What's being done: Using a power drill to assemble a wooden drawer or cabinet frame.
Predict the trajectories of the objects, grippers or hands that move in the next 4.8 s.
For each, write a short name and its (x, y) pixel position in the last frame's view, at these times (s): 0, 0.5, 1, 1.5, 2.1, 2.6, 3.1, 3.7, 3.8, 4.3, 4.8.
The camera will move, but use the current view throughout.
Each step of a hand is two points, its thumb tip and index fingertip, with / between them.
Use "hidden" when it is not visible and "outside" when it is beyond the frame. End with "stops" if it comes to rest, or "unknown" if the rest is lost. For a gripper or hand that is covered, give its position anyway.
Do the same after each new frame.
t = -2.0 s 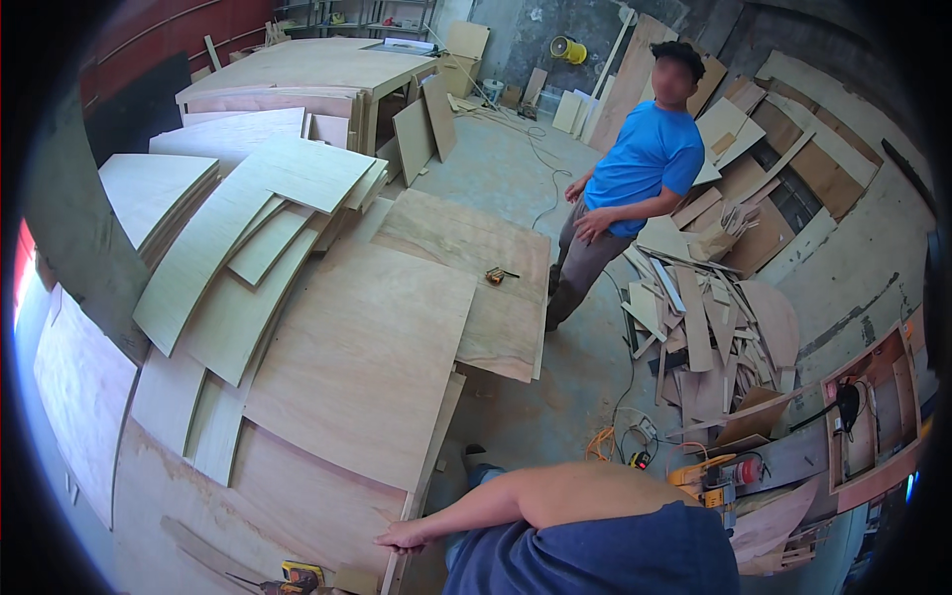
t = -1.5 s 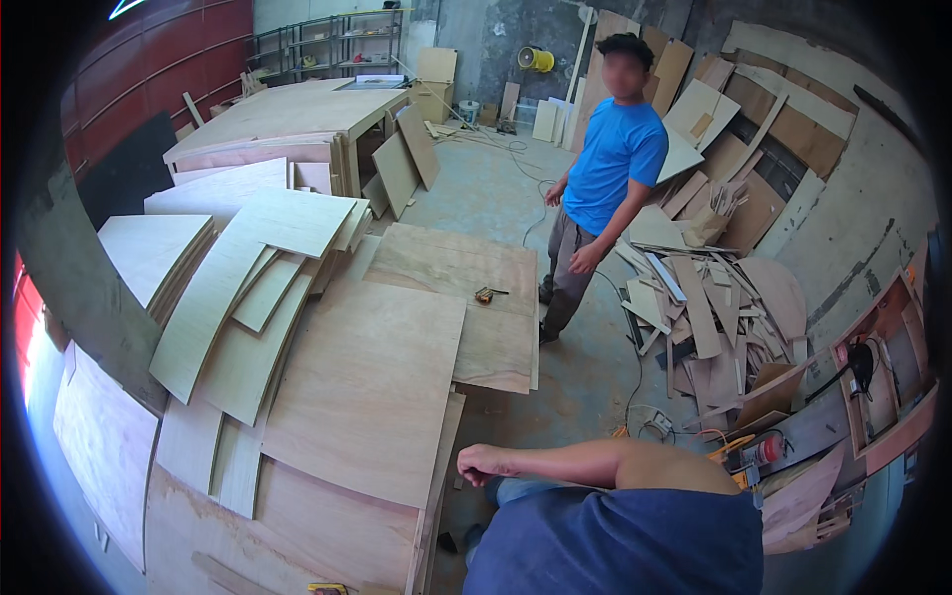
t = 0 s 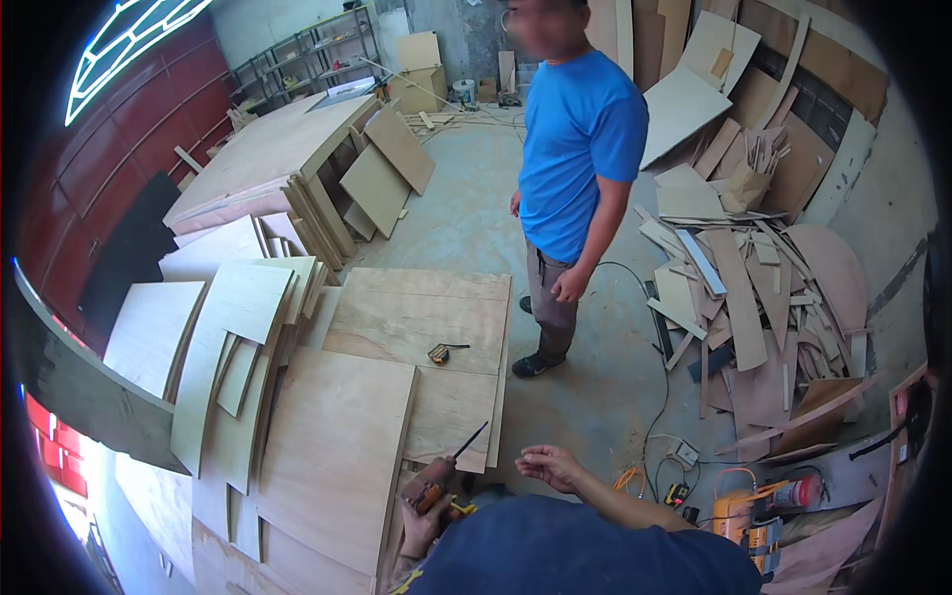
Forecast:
red-brown cordless impact driver with yellow battery: (430, 488) (436, 453) (420, 444) (389, 412) (384, 392) (383, 383) stops
left hand: (445, 501)/(439, 487) (454, 455)/(448, 450) (438, 436)/(427, 434) (404, 405)/(398, 408) (399, 385)/(390, 387) (398, 375)/(390, 378) stops
right hand: (530, 456)/(526, 453) (508, 381)/(503, 387) (457, 382)/(453, 388) (411, 392)/(405, 395) (413, 391)/(406, 392) (412, 391)/(406, 394) (413, 389)/(415, 380) (422, 389)/(416, 378) (420, 388)/(414, 377) (416, 393)/(415, 381) (415, 394)/(414, 381)

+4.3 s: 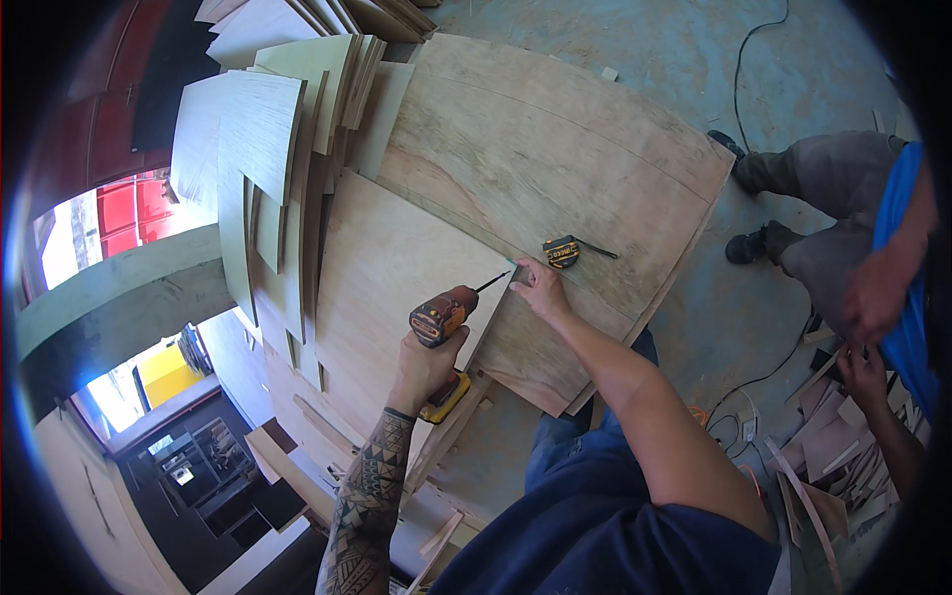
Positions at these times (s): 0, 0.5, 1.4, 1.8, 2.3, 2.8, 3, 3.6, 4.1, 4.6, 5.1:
red-brown cordless impact driver with yellow battery: (443, 320) (447, 318) (447, 312) (455, 314) (470, 439) (466, 504) (458, 521) (453, 530) (420, 505) (411, 484) (403, 481)
left hand: (465, 331)/(454, 320) (469, 329)/(458, 317) (477, 322)/(469, 324) (479, 320)/(470, 329) (491, 444)/(483, 436) (481, 510)/(471, 493) (472, 526)/(464, 511) (464, 530)/(456, 519) (426, 511)/(421, 498) (415, 492)/(414, 487) (409, 488)/(407, 478)
right hand: (513, 286)/(517, 262) (511, 287)/(517, 262) (503, 287)/(517, 264) (505, 286)/(519, 262) (563, 330)/(561, 323) (531, 423)/(527, 419) (484, 439)/(481, 439) (449, 453)/(447, 455) (440, 444)/(439, 448) (443, 437)/(442, 437) (451, 436)/(450, 431)

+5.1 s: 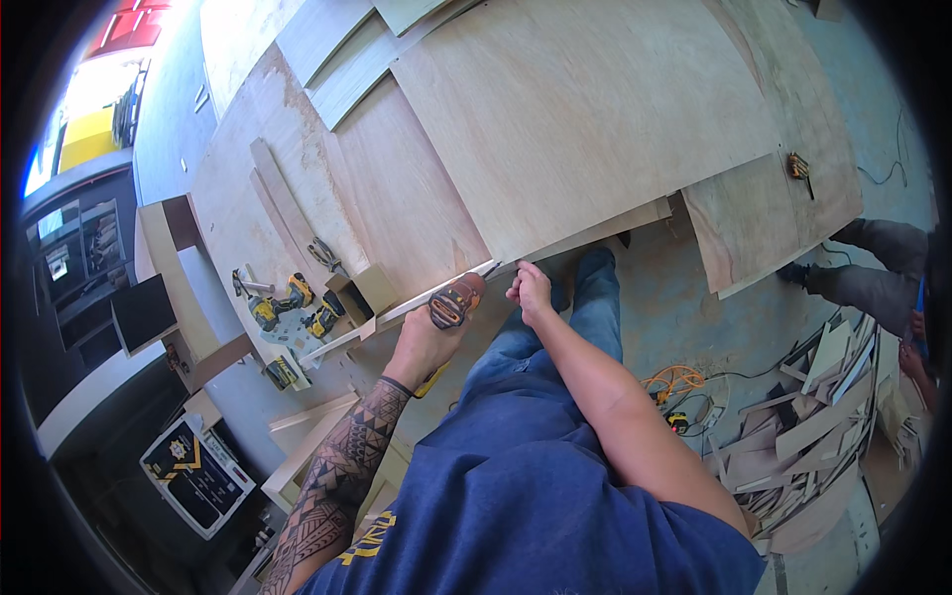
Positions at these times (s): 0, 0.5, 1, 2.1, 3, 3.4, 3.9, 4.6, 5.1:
red-brown cordless impact driver with yellow battery: (454, 305) (449, 307) (455, 308) (451, 305) (523, 295) (569, 319) (581, 321) (582, 297) (583, 271)
left hand: (468, 321)/(458, 303) (468, 324)/(458, 298) (469, 321)/(463, 299) (473, 322)/(462, 311) (550, 320)/(541, 296) (597, 332)/(586, 316) (610, 329)/(592, 315) (611, 304)/(585, 291) (610, 282)/(584, 272)
right hand: (517, 268)/(512, 263) (515, 251)/(516, 257) (520, 246)/(522, 254) (532, 247)/(534, 255) (639, 232)/(633, 225) (638, 219)/(629, 227) (617, 216)/(612, 229) (595, 231)/(587, 233) (591, 232)/(584, 230)

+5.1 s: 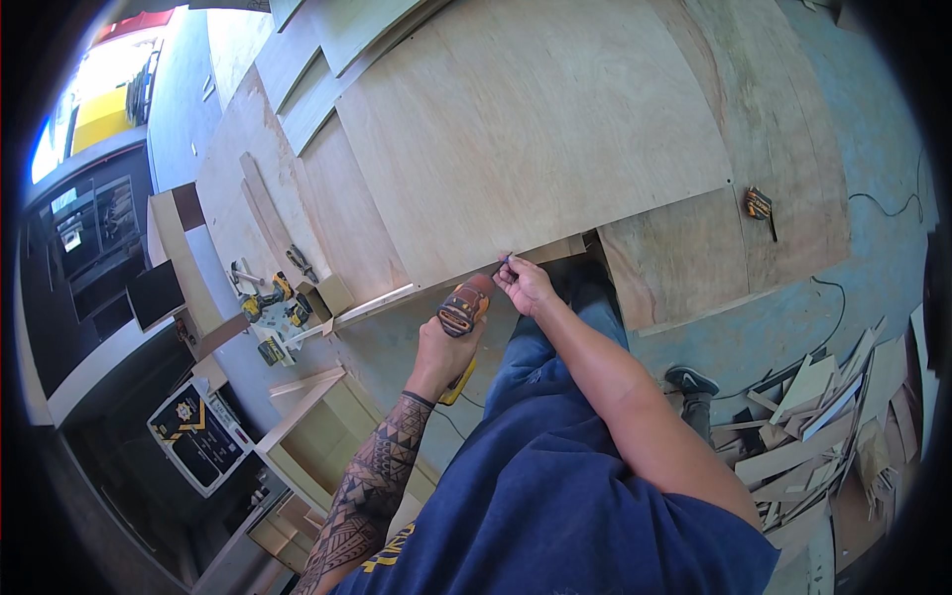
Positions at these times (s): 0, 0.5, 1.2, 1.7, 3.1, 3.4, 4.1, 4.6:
red-brown cordless impact driver with yellow battery: (464, 308) (467, 300) (475, 297) (460, 317) (605, 254) (610, 253) (608, 230) (566, 260)
left hand: (484, 321)/(470, 307) (485, 314)/(473, 300) (490, 310)/(478, 288) (483, 324)/(477, 325) (587, 271)/(573, 252) (590, 270)/(580, 252) (597, 252)/(586, 233) (581, 277)/(561, 265)
right hand: (511, 256)/(503, 255) (540, 285)/(535, 276) (558, 273)/(560, 272) (566, 259)/(562, 261) (608, 208)/(600, 202) (610, 210)/(600, 207) (633, 195)/(632, 204) (652, 196)/(655, 203)

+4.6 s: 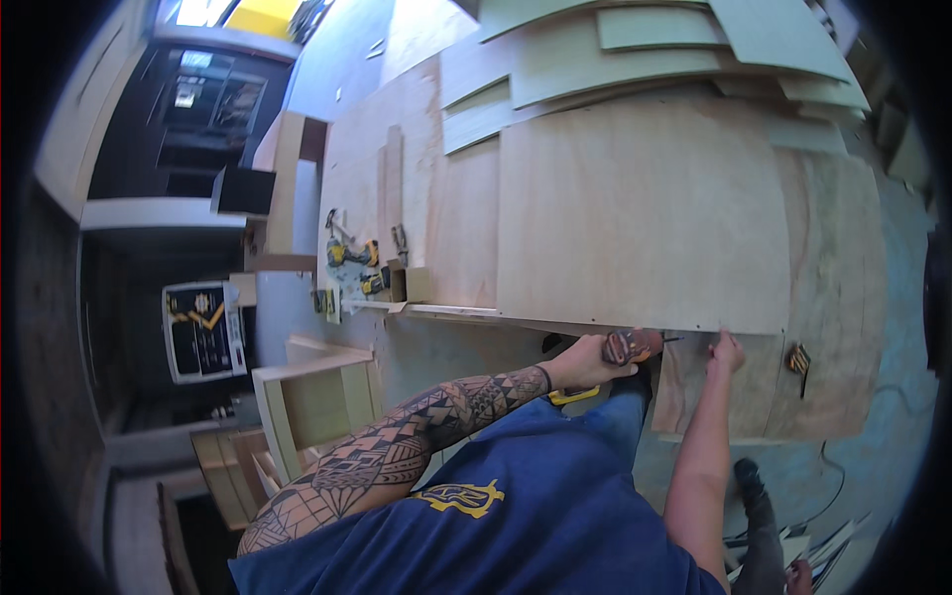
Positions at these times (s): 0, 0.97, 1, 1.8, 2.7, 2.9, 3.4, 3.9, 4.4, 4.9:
red-brown cordless impact driver with yellow battery: (626, 350) (397, 220) (397, 220) (390, 226) stops
yellow and black oscillating multi-tool: (373, 281) (373, 281) (373, 281) (404, 274) (382, 321) (433, 359) (486, 359) (485, 353) stops
left hand: (632, 369)/(621, 352) (422, 224)/(421, 223) (421, 223)/(420, 222) (402, 276)/(400, 287) (386, 319)/(389, 319) (438, 370)/(428, 348) (496, 379)/(471, 340) (496, 371)/(472, 331) stops
right hand: (723, 325)/(723, 333) (479, 310)/(482, 310) (467, 303)/(470, 304) (560, 370)/(564, 374) (597, 289)/(601, 297) (581, 286)/(583, 290) (567, 280)/(580, 283) stops

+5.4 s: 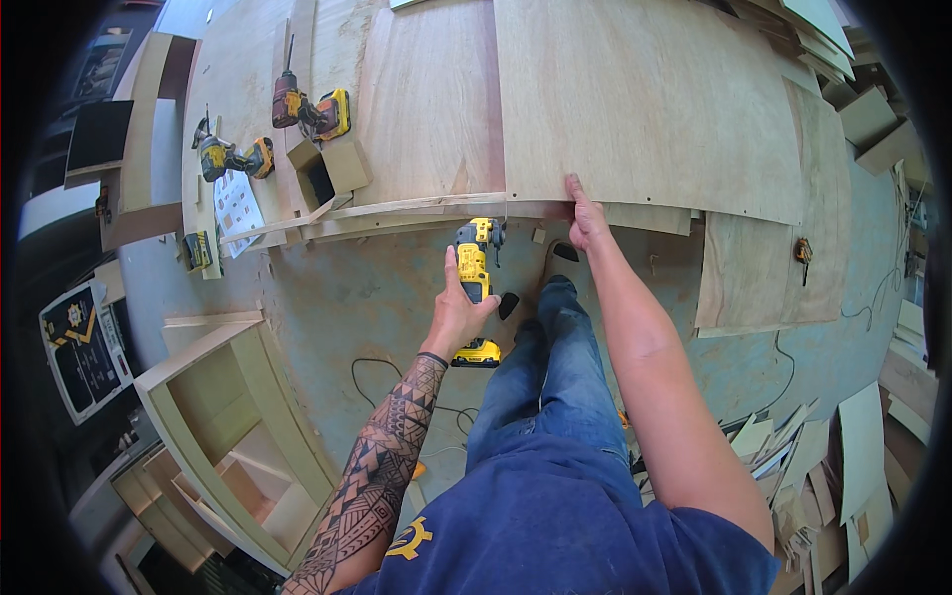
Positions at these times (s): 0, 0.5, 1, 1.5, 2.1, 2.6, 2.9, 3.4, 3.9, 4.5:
yellow and black oscillating multi-tool: (474, 277) (473, 275) (474, 275) (472, 272) (473, 268) (467, 271) (472, 265) (477, 259) (476, 274) (475, 254)
left hand: (496, 299)/(444, 250) (494, 297)/(444, 250) (494, 296)/(447, 248) (494, 300)/(448, 249) (495, 295)/(449, 248) (490, 297)/(441, 247) (493, 290)/(446, 240) (497, 282)/(447, 234) (499, 296)/(448, 251) (503, 277)/(447, 236)

